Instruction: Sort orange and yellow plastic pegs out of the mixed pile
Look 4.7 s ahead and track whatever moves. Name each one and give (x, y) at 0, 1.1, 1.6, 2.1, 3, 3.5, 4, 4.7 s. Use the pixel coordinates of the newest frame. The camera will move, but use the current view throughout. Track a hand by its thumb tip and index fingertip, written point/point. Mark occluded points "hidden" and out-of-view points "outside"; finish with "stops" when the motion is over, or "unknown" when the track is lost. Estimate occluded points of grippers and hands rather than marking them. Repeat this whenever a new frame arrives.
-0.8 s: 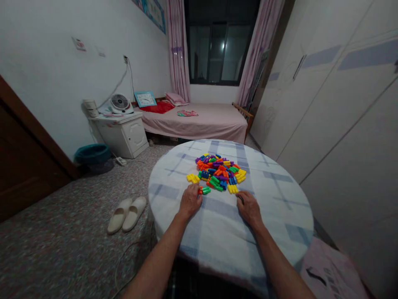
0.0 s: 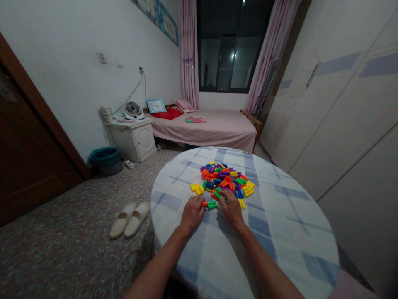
orange peg block: hidden (208, 168) (206, 165) (193, 163) (192, 171) stops
orange peg block: hidden (217, 150) (214, 145) (203, 148) stops
left hand: (204, 206)/(206, 203) (207, 174)/(206, 170) (203, 171)/(205, 168) (193, 167)/(192, 164) (208, 176)/(209, 173) (213, 178)/(212, 173) (209, 174)/(211, 173) (208, 174)/(210, 168)
right hand: (222, 197)/(218, 195) (212, 196)/(206, 196) unknown

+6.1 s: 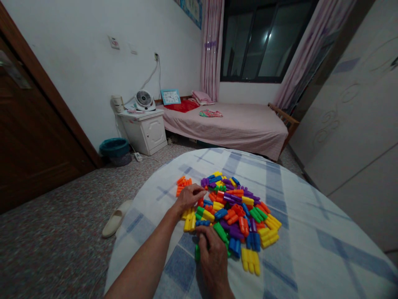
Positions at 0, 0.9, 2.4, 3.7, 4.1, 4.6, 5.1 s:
orange peg block: (201, 203) (205, 202) (197, 184) (196, 182) (196, 182) (192, 179) (187, 176)
orange peg block: hidden hidden (213, 196) (216, 195) (212, 193) (203, 187) (197, 185)
left hand: (205, 193)/(205, 192) (206, 207)/(209, 206) (199, 185)/(201, 182) (212, 198)/(214, 196) (211, 199)/(211, 192) (204, 192)/(204, 185) (183, 178)/(185, 174)

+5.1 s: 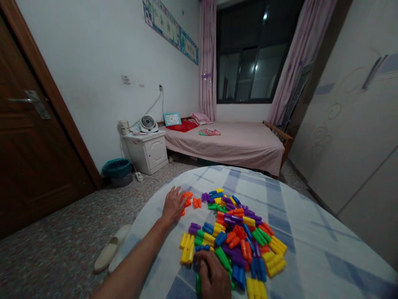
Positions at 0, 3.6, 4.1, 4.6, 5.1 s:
orange peg block: (188, 196) (179, 214) stops
yellow peg block: (256, 290) (256, 290) (256, 290) outside outside

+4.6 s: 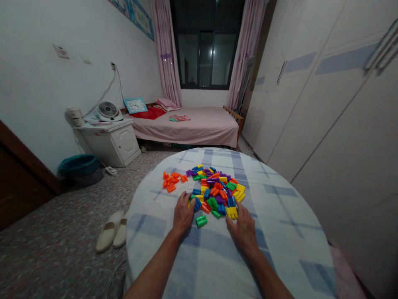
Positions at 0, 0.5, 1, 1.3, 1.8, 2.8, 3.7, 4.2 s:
yellow peg block: (232, 213) (242, 212) (252, 211) (258, 211) (269, 210) stops
yellow peg block: (239, 196) (239, 196) (245, 199) (250, 200) (255, 195) (261, 195) stops
yellow peg block: (241, 189) (241, 189) (241, 189) (241, 189) (241, 189) (239, 192) (253, 193) (253, 193)
right hand: (231, 214)/(236, 201) (244, 204)/(248, 195) (246, 203)/(246, 196) (250, 200)/(249, 196) (248, 203)/(246, 197) (241, 196)/(238, 191) (234, 191)/(232, 188) (225, 183)/(223, 178)

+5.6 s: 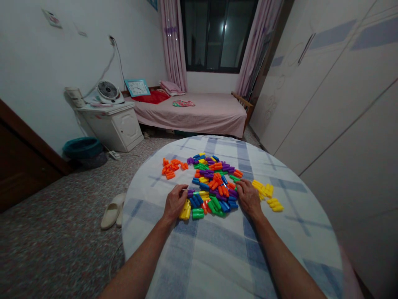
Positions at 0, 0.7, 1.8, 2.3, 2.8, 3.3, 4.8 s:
orange peg block: (198, 174) (197, 174) (193, 178) (197, 177) (175, 170) (180, 175) (180, 175)
yellow peg block: (203, 179) (203, 179) (203, 179) (203, 179) (203, 179) (203, 179) (226, 182)
left hand: (187, 190)/(189, 187) (195, 178)/(197, 170) (191, 182)/(189, 178) (201, 180)/(199, 176) (177, 172)/(177, 167) (199, 180)/(201, 175) (227, 184)/(228, 180)
right hand: (239, 185)/(235, 183) (240, 185)/(237, 184) (241, 184)/(239, 180) (241, 185)/(238, 183) (241, 185)/(237, 183) (241, 185)/(237, 183) (228, 189)/(227, 178)

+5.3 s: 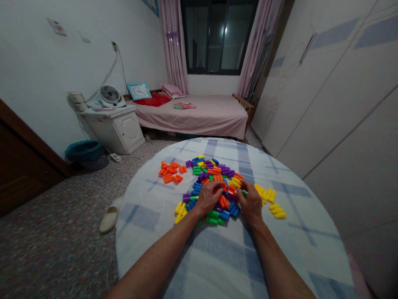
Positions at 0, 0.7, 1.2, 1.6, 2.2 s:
yellow peg block: (236, 183) (247, 189) stops
green peg block: (201, 223) (213, 232) stops
left hand: (221, 189)/(225, 185) (219, 192)/(225, 188) (213, 191)/(217, 188) (214, 194)/(217, 188) (215, 195)/(215, 192)
right hand: (239, 188)/(240, 182) (252, 191)/(250, 187) (244, 190)/(241, 188) (244, 189)/(240, 186) (229, 192)/(227, 192)

